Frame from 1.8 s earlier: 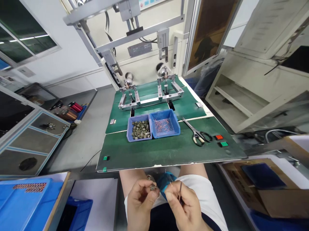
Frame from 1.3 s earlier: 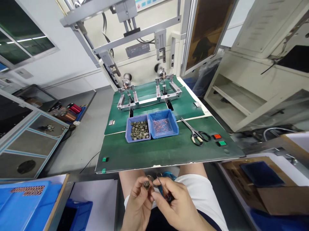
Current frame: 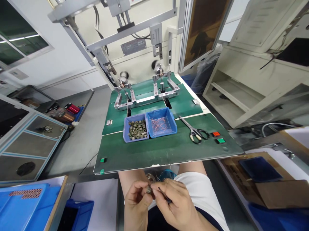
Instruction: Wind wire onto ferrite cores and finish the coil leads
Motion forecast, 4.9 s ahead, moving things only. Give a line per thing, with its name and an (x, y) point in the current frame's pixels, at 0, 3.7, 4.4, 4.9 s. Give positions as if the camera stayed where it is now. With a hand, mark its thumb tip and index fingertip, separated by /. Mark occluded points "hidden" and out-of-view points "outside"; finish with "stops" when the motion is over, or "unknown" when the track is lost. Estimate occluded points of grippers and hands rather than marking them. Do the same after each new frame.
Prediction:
small dark slotted core: (149, 191) (152, 145) (154, 144) (155, 151)
small screwdriver: (165, 197) (145, 150) (154, 147) (162, 144)
left hand: (149, 194)/(145, 185) (148, 146)/(150, 146) unknown
right hand: (157, 188)/(151, 190) (192, 179)/(183, 174) unknown

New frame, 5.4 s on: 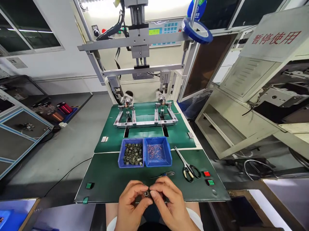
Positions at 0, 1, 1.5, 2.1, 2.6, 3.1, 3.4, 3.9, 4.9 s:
small dark slotted core: (147, 193) (145, 192) (112, 181) (156, 205) (180, 190) (168, 188) (169, 185) (156, 193) (147, 191)
small screwdriver: (164, 175) (164, 175) (164, 175) (164, 175) (167, 177) (158, 194) (160, 195) (156, 199) (151, 186)
left hand: (150, 196)/(147, 190) (146, 193)/(143, 188) (116, 180)/(111, 177) (158, 206)/(158, 205) (162, 176)/(168, 174) (157, 199)/(156, 198) (158, 200)/(160, 190) (156, 197)/(154, 193) (150, 192)/(150, 184)
right hand: (154, 192)/(149, 193) (187, 197)/(183, 210) unknown

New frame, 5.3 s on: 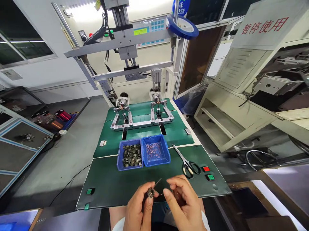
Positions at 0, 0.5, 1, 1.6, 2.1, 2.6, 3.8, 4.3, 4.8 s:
small dark slotted core: (151, 192) (150, 191) (147, 193) (150, 198) (150, 197) (152, 198) (136, 187) (211, 227) (153, 176)
small screwdriver: (153, 189) (150, 186) (148, 187) (152, 191) (151, 193) (153, 191) (135, 182) (207, 223) (155, 174)
left hand: (151, 196)/(153, 184) (148, 194)/(148, 181) (145, 195)/(149, 182) (149, 200)/(151, 190) (146, 202)/(151, 188) (148, 199)/(153, 191) (135, 194)/(139, 187) (210, 230)/outside (175, 211)/(172, 189)
right hand: (166, 190)/(165, 187) (161, 197)/(155, 199) (157, 200)/(153, 189) (160, 199)/(157, 205) (161, 197)/(155, 198) (165, 198)/(162, 206) unknown

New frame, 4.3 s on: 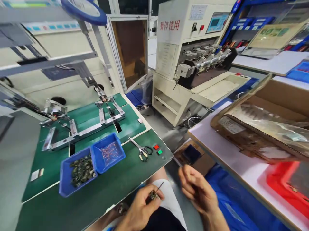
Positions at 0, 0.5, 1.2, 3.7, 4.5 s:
small dark slotted core: (153, 195) (105, 181) (105, 181) hidden hidden
small screwdriver: (155, 192) (112, 175) (112, 175) (112, 175) hidden
left hand: (156, 197)/(159, 198) (132, 199)/(129, 181) (77, 180)/(74, 186) (24, 193)/(46, 183) (43, 148)/(51, 148)
right hand: (190, 176)/(188, 181) (149, 178)/(148, 186) (134, 201)/(139, 202) (117, 139)/(123, 138) (114, 118)/(117, 121)

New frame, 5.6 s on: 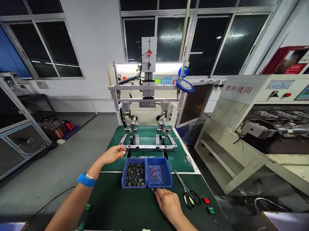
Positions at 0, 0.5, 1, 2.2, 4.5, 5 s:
copper-wound core with leads: (131, 135) (131, 135) (133, 133) (130, 127) hidden hidden
copper-wound core with leads: (163, 137) (163, 137) (163, 134) (147, 207) hidden hidden
left hand: (127, 152)/(126, 152) (129, 138)/(127, 139) (129, 125)/(132, 129) (129, 122)/(131, 125) unknown
right hand: (157, 191)/(154, 192) (162, 160)/(162, 164) (163, 125)/(161, 129) (154, 220)/(144, 204) (164, 126)/(166, 127) (163, 128)/(165, 128)

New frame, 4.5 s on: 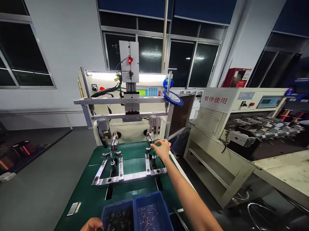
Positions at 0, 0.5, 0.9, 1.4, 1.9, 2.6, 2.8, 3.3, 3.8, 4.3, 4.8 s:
small dark slotted core: hidden hidden hidden (111, 224) (110, 219) (109, 161) (113, 162) stops
right hand: (152, 143)/(156, 145) (152, 147)/(154, 145) (153, 149)/(154, 148) (153, 151)/(154, 149) stops

